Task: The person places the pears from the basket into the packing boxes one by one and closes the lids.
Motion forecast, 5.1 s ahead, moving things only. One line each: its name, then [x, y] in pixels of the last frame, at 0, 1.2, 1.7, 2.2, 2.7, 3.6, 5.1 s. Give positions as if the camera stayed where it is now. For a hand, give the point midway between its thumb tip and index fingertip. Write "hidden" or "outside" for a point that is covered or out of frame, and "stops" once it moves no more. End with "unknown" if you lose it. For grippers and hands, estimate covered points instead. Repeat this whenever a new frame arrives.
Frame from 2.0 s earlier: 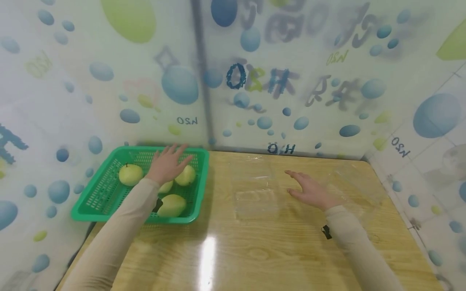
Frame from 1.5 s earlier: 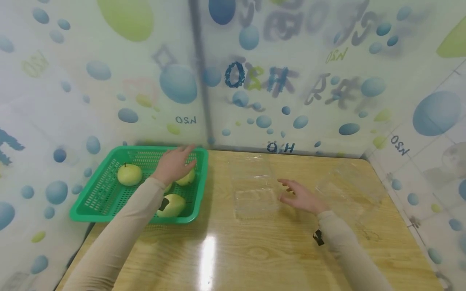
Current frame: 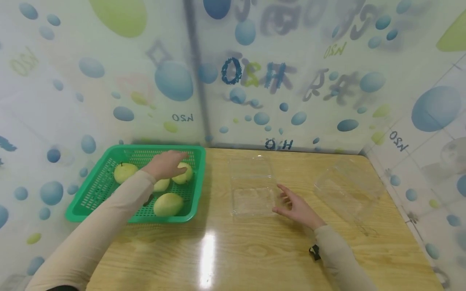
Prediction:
yellow-green pear: [182, 173] [182, 173] [184, 173] [185, 173] [183, 173] [182, 169] [212, 168]
left hand: [184, 163] [179, 171] [182, 172] [184, 172] [182, 174] [182, 168] [212, 170]
right hand: [271, 196] [274, 204] [274, 206] stops

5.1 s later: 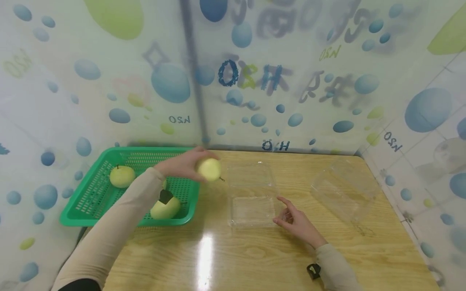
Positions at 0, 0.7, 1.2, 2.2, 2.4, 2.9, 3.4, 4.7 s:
yellow-green pear: [209, 170] [235, 186] [253, 195] [264, 206] [266, 204] [265, 206] [266, 208] [259, 204]
left hand: [209, 172] [235, 188] [253, 197] [263, 207] [264, 205] [263, 206] [264, 208] [250, 193]

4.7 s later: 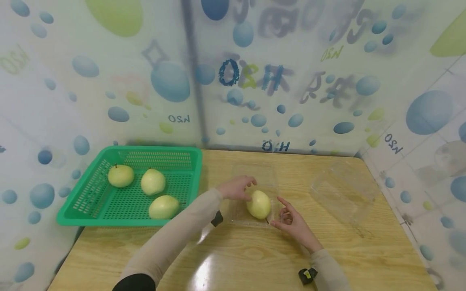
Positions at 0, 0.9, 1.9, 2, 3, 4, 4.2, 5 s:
left hand: [250, 193] [257, 200] [260, 201] [259, 200] [246, 181] [213, 161] [203, 160] [177, 158]

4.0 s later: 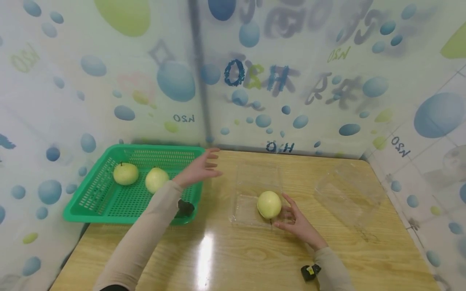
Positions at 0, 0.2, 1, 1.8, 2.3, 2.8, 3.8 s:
left hand: [217, 161] [207, 160] [182, 157] [159, 164] [154, 172] [155, 177] [152, 173]

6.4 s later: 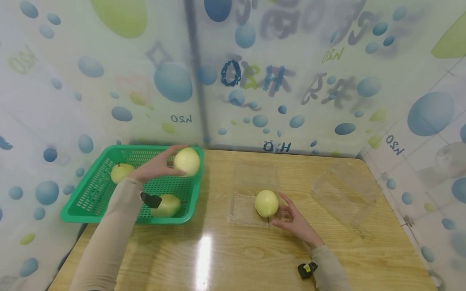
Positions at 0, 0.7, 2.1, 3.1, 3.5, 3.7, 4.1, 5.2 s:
pale yellow-green pear: [186, 162] [196, 164] [219, 168] [234, 176] [237, 180] [240, 185] [241, 192] [244, 202]
left hand: [183, 159] [193, 161] [216, 167] [231, 174] [234, 178] [237, 183] [240, 190] [243, 200]

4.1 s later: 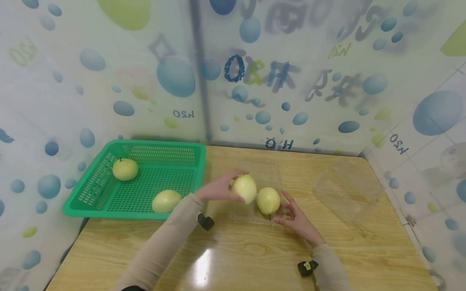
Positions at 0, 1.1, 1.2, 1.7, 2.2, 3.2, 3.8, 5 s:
pale yellow-green pear: [243, 189] [246, 199] [246, 199] [246, 202] stops
left hand: [242, 187] [245, 198] [245, 198] [245, 200] [245, 196] [237, 183] [231, 179] [234, 172]
right hand: [275, 204] [275, 204] [275, 204] [275, 204] [275, 204] [277, 199] [281, 190] [278, 175]

